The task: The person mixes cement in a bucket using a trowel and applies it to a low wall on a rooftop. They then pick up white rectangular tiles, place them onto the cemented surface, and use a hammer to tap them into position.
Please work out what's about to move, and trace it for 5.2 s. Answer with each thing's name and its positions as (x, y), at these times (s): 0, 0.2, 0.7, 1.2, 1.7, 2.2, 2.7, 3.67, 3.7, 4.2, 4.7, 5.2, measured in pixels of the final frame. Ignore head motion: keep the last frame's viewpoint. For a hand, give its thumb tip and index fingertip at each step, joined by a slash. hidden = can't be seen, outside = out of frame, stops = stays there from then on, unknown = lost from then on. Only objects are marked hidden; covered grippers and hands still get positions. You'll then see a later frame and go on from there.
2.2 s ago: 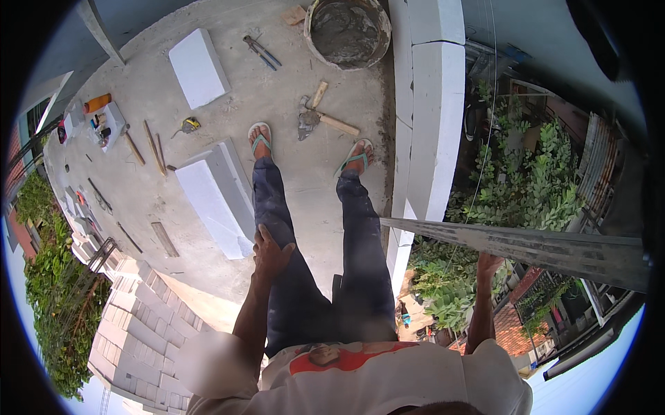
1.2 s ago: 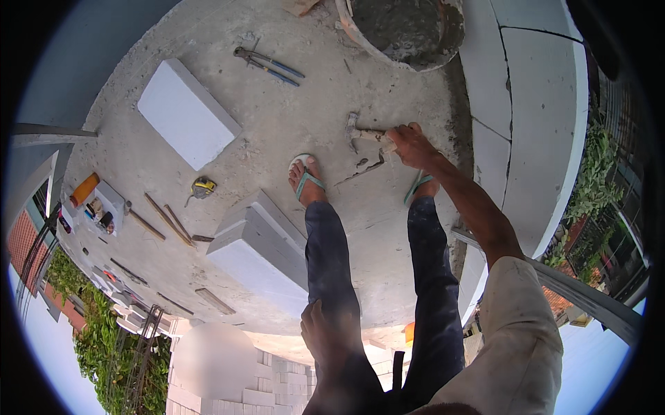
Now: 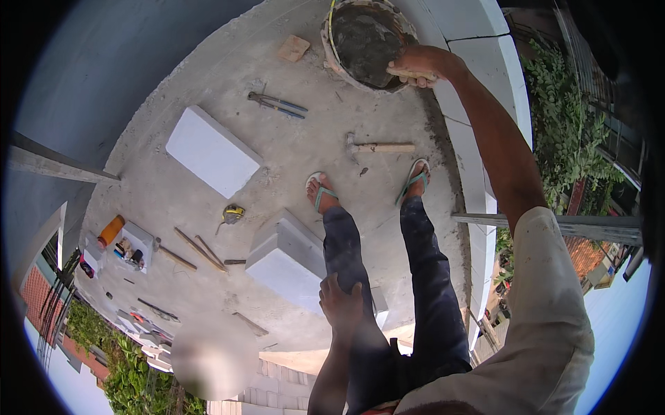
wooden-handled cement trowel: (401, 68) (403, 55) (404, 84) stops
wooden-handled claw hammer: (380, 147) (380, 147) (373, 147) (381, 182) (474, 268) (496, 237) (499, 232) stops
left hand: (357, 285)/(335, 274) (358, 288)/(335, 276) (360, 298)/(338, 284) (358, 292)/(338, 277) (475, 165)/(500, 148) (492, 154)/(520, 157) stops
right hand: (395, 67)/(409, 77) (393, 71)/(412, 73) (397, 149)/(399, 138) (386, 204)/(394, 197) (472, 276)/(469, 269) (498, 236)/(494, 232) (500, 231)/(497, 227) (505, 237)/(502, 230) stops

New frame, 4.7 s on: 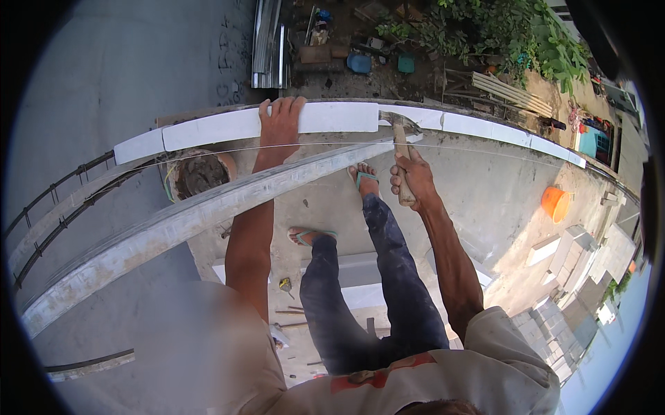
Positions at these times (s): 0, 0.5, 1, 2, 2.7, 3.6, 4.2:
wooden-handled claw hammer: (401, 148) (398, 149) (433, 185) (243, 158) (228, 155) (213, 150) (218, 131)
left hand: (291, 128)/(302, 99) (294, 129)/(302, 98) (277, 125)/(275, 97) (178, 137)/(171, 109) (180, 131)/(175, 108) stops
right hand: (400, 155)/(398, 150) (398, 151)/(397, 150) (423, 208)/(424, 203) (274, 165)/(262, 157) (255, 151)/(243, 152) (234, 176)/(231, 150) (235, 161)/(238, 136)

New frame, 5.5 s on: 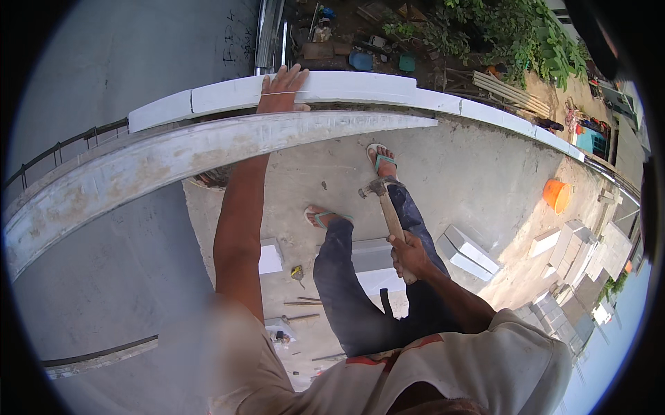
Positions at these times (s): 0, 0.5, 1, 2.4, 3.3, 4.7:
wooden-handled cement trowel: (241, 164) (241, 164) (241, 164) (241, 164) (241, 164) (221, 164)
wooden-handled claw hammer: (391, 218) (452, 153) (437, 122) (429, 201) (310, 154) (310, 154)
left hand: (309, 107)/(306, 72) (310, 102)/(313, 74) (307, 106)/(309, 76) (324, 245)/(314, 235) (263, 250)/(260, 253) (264, 244)/(259, 248)
right hand: (391, 235)/(392, 241) (454, 157)/(444, 165) (437, 124)/(427, 132) (431, 211)/(437, 216) (254, 154)/(247, 139) (236, 151)/(234, 150)

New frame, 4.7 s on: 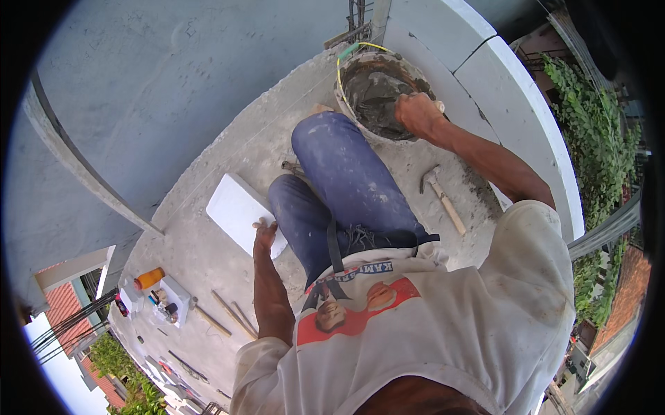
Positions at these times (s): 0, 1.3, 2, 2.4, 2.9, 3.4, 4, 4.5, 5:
wooden-handled cement trowel: (387, 102) outside (487, 23) (459, 61) (378, 93) (391, 114) (445, 75) (522, 52) (539, 124)
right hand: (412, 115)/(409, 112) (468, 11)/(470, 13) (502, 73)/(507, 51) (469, 112)/(477, 95) (400, 102)/(395, 101) (394, 126)/(401, 123) (462, 104)/(458, 112) (542, 95)/(542, 74) (538, 172)/(545, 148)

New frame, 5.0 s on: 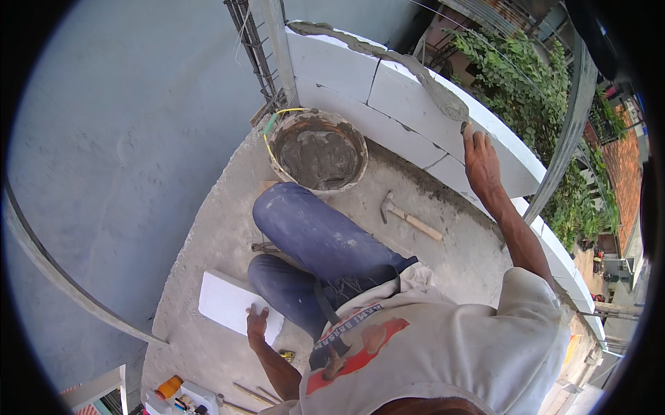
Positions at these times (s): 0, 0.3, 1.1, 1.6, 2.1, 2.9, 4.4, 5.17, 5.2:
wooden-handled cement trowel: (453, 108) (389, 152) (323, 164) (330, 157) (456, 84) (477, 146) (402, 167) hidden hidden
left hand: (266, 308)/(251, 304) (267, 307)/(251, 304) (266, 307)/(252, 305) (264, 308)/(249, 306) (265, 309)/(250, 306) (264, 311)/(249, 306) (267, 309)/(251, 305) (277, 297)/(256, 297) (277, 296)/(258, 297)
right hand: (473, 150)/(469, 124) (412, 175)/(415, 159) (341, 171)/(343, 169) (346, 176)/(356, 177) (470, 121)/(473, 116) (481, 197)/(490, 167) (412, 205)/(416, 201) (318, 252)/(301, 244) (319, 255)/(303, 247)

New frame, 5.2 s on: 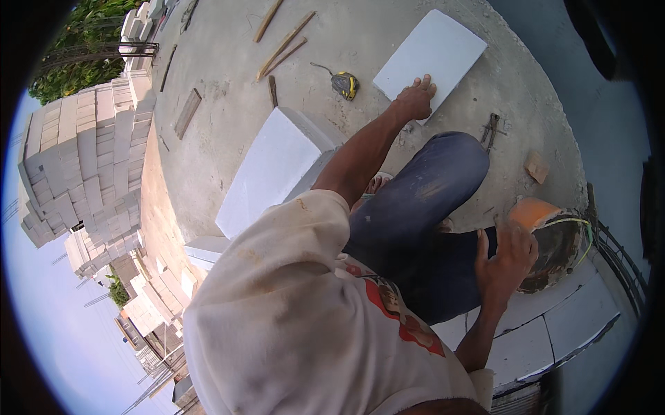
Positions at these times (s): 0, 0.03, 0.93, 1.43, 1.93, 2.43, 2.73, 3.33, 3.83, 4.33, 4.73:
long white rectangular block: (272, 171) (272, 171) (272, 171) (266, 192) (247, 193) (254, 191) (253, 202) (238, 276) outside outside outside
left hand: (427, 112)/(433, 86) (429, 114)/(433, 88) (232, 253)/(243, 261) (220, 215)/(236, 220) (202, 235)/(214, 231) (211, 230)/(224, 237) (238, 244)/(268, 242) (234, 276)/(278, 266) (261, 349)/(312, 374) outside (326, 337)/(325, 316)
right hand: (484, 233)/(501, 223) (482, 236)/(498, 225) (324, 174)/(345, 157) (290, 115)/(326, 106) (322, 129)/(337, 132) (257, 202)/(228, 177) (268, 206)/(252, 189) (217, 395)/(230, 393) outside outside outside

